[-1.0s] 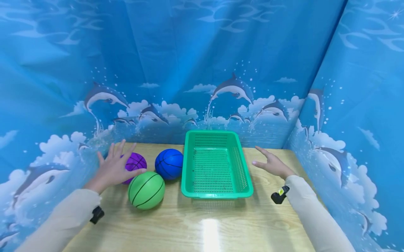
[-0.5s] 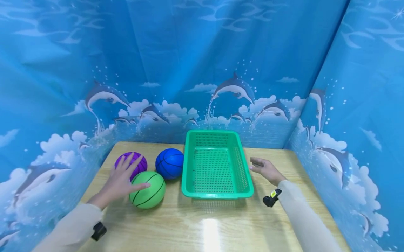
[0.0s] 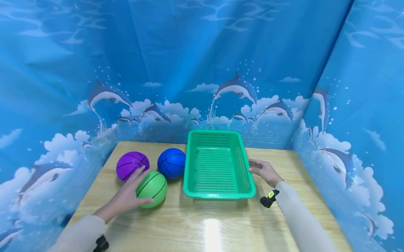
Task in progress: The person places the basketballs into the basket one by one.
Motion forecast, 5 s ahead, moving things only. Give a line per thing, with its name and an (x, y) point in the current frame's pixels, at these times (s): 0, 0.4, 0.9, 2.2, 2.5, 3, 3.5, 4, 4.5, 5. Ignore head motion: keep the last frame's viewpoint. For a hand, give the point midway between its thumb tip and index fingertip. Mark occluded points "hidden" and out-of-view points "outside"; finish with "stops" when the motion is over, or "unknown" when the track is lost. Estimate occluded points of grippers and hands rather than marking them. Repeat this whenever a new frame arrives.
green basketball: (151, 189) (151, 189) (151, 189) (172, 161) (188, 151) (211, 163) (213, 168) stops
left hand: (152, 184) (150, 188) (150, 189) (169, 160) (186, 147) (208, 157) (211, 162) (209, 162) (207, 158) (207, 155)

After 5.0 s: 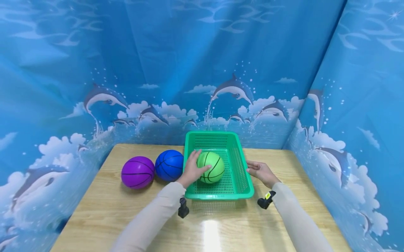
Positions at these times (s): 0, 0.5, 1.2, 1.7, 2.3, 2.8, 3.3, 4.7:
purple basketball: (138, 172) (138, 172) (138, 172) (139, 172) (139, 172) (139, 172) (133, 166) (207, 119)
left hand: (205, 156) (189, 149) (145, 155) (134, 163) (134, 167) (133, 167) (128, 160) (203, 113)

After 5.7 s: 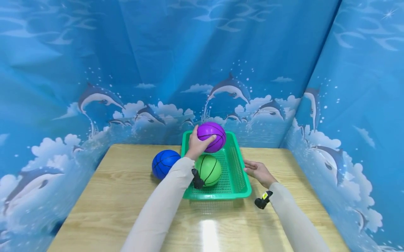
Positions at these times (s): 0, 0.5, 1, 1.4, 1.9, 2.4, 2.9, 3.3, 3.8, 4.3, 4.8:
purple basketball: (211, 137) (212, 138) (220, 145) (224, 150) (225, 153) (223, 155) (219, 156) (217, 154) (200, 152) stops
left hand: (205, 130) (210, 133) (219, 138) (225, 143) (223, 145) (218, 149) (215, 151) (213, 147) (199, 138) (170, 144) (166, 157)

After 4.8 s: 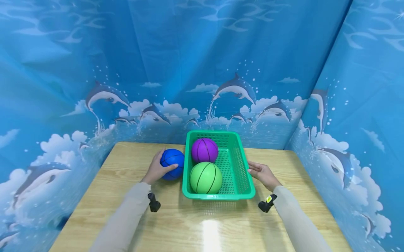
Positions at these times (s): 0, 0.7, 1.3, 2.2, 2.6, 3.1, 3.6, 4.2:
blue basketball: (171, 164) (170, 163) (169, 163) (206, 134) (227, 144) (232, 155) stops

